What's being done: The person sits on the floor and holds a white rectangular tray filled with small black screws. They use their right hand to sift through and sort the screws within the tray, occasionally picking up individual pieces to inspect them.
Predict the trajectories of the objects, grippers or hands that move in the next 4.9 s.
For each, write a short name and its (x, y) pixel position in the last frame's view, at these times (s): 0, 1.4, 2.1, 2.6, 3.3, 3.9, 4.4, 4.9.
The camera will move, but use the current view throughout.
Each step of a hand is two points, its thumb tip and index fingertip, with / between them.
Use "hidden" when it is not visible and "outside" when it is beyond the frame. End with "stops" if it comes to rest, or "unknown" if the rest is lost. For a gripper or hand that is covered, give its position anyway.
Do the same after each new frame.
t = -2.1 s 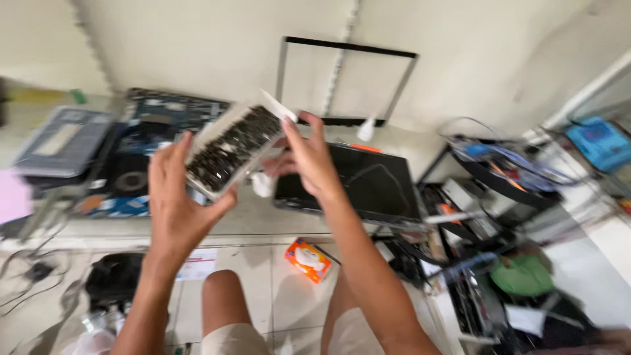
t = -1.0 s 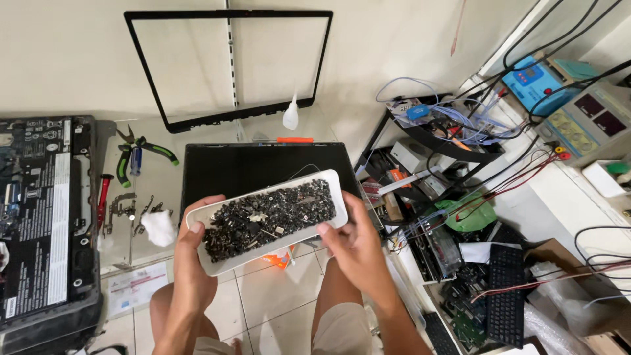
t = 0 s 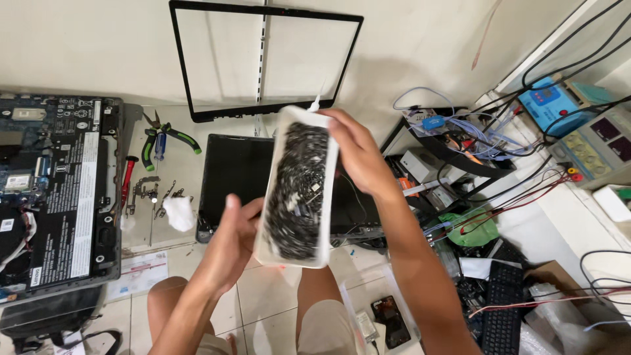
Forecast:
white rectangular tray of black screws: (299, 187) (280, 195) (282, 197) (280, 199) (281, 198) (281, 197) (284, 198) (280, 208)
left hand: (232, 197)/(290, 203) (291, 230)/(281, 256) (292, 232)/(271, 261) (289, 234)/(276, 260) (287, 234)/(267, 261) (289, 234)/(265, 261) (290, 238)/(265, 252) (276, 235)/(268, 232)
right hand: (331, 122)/(315, 119) (333, 220)/(317, 208) (339, 220)/(320, 208) (359, 200)/(337, 189) (343, 186)/(338, 174) (346, 182)/(338, 175) (277, 215)/(245, 202) (309, 192)/(304, 164)

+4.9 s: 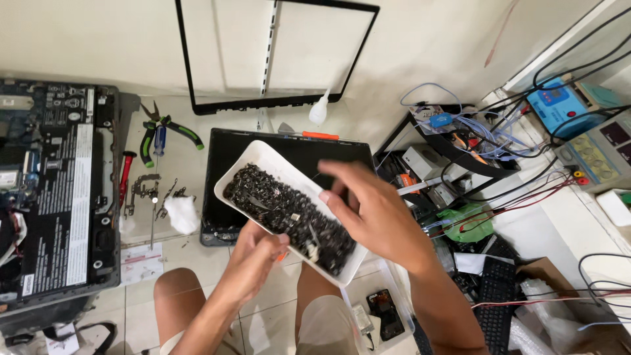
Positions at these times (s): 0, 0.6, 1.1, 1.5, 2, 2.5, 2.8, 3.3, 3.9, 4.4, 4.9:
white rectangular tray of black screws: (291, 213) (311, 192) (306, 228) (295, 210) (298, 218) stops
left hand: (285, 240)/(276, 236) (278, 217)/(283, 180) (269, 221)/(287, 201) (273, 239)/(246, 187) (279, 264)/(250, 196) (279, 258)/(252, 197) (279, 256)/(251, 198) (286, 258)/(252, 199) (269, 250)/(251, 200) (285, 257)/(249, 200) (287, 259)/(251, 200)
right hand: (325, 199)/(320, 169) (337, 211)/(332, 207) (359, 191)/(371, 172) (359, 192)/(345, 198) (366, 201)/(355, 199) (350, 221)/(324, 206) (277, 279)/(266, 233) (322, 267)/(319, 230) (253, 299)/(240, 240) (318, 245)/(309, 219) (339, 225)/(318, 218)

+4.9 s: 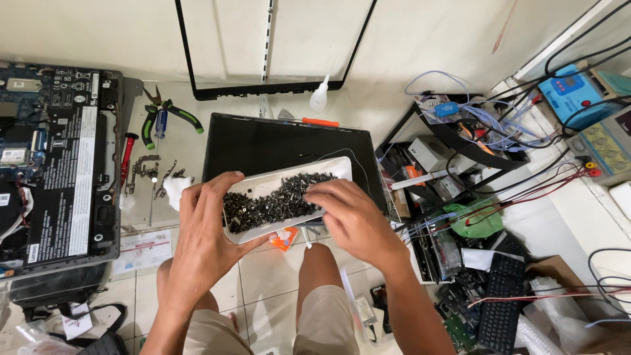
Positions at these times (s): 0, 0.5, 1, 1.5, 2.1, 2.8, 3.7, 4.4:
right hand: (328, 206)/(307, 199) (280, 225)/(245, 212) (293, 199)/(266, 189) (286, 201)/(257, 192) (295, 212)/(260, 199) (267, 230)/(242, 225) (312, 199)/(284, 187) (317, 202)/(292, 188)

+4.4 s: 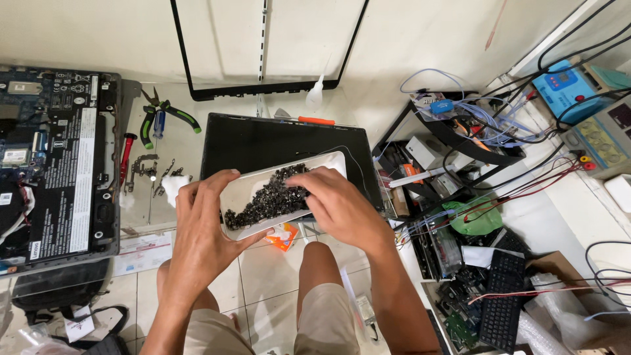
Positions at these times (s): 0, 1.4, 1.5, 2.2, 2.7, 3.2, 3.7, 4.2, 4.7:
white rectangular tray of black screws: (282, 194) (291, 164) (295, 168) (262, 162) (273, 174) (274, 177) stops
left hand: (271, 236)/(235, 175) (242, 165)/(263, 160) (261, 165)/(280, 168) (262, 188)/(258, 169) (246, 189)/(265, 169) (246, 196)/(263, 180) (243, 202)/(259, 188) (245, 200)/(262, 185) (250, 197)/(266, 177)
right hand: (313, 196)/(289, 183) (305, 94)/(302, 99) (290, 96)/(284, 99) (318, 150)/(298, 140) (332, 176)/(312, 162) (334, 178)/(315, 165) (333, 179)/(317, 164) (333, 181)/(316, 164) (316, 165)/(294, 152)

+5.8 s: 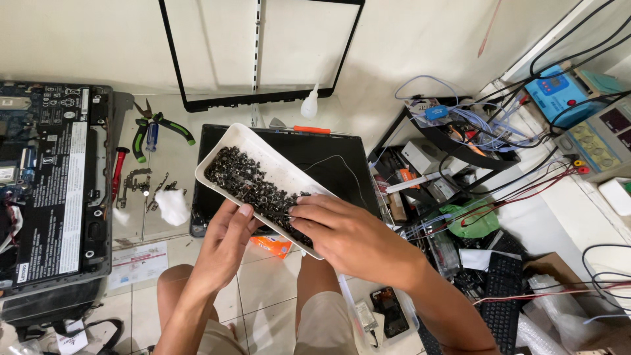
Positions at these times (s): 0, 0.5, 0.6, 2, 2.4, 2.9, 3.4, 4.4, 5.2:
white rectangular tray of black screws: (270, 189) (272, 192) (272, 192) (268, 202) (269, 195) (262, 188) (267, 190) stops
left hand: (248, 205)/(265, 183) (248, 207)/(264, 184) (248, 207)/(265, 183) (189, 196)/(255, 188) (164, 204)/(245, 188) (175, 195)/(229, 165) (187, 193)/(229, 169) (194, 193)/(231, 171) (193, 195)/(230, 169)
right hand: (312, 231)/(292, 225) (317, 189)/(291, 191) (317, 190)/(292, 194) (319, 162)/(308, 134) (333, 171)/(341, 167) (324, 210)/(341, 206) (351, 197)/(320, 183) (315, 208)/(299, 202) (298, 196)/(275, 194)

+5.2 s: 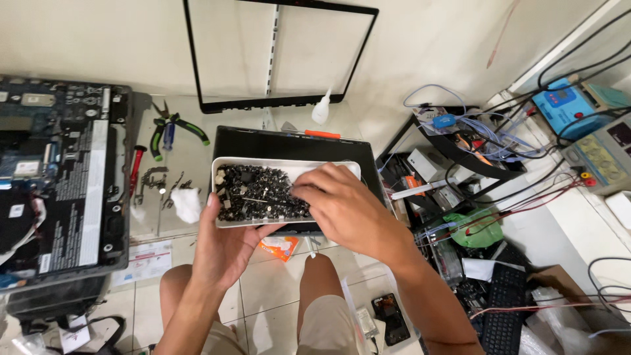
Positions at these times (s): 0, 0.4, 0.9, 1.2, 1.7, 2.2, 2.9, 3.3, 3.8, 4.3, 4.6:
white rectangular tray of black screws: (286, 192) (284, 189) (286, 189) (287, 188) (289, 190) (287, 188) (285, 193) (293, 191) (300, 199) stops
left hand: (212, 194)/(246, 170) (208, 194)/(249, 172) (209, 193)/(250, 170) (210, 193)/(247, 172) (210, 193)/(248, 171) (212, 193)/(251, 171) (220, 198)/(250, 172) (242, 194)/(252, 176) (295, 226)/(256, 167) (295, 220)/(261, 177) (292, 223)/(254, 168)
right hand: (313, 199)/(291, 196) (298, 204)/(273, 197) (295, 198)/(264, 190) (286, 209)/(254, 205) (257, 195)/(218, 188) (293, 210)/(276, 202) (295, 229)/(304, 187) (314, 224)/(329, 188) (318, 227)/(330, 192) (316, 225)/(326, 189) (315, 225)/(325, 190)

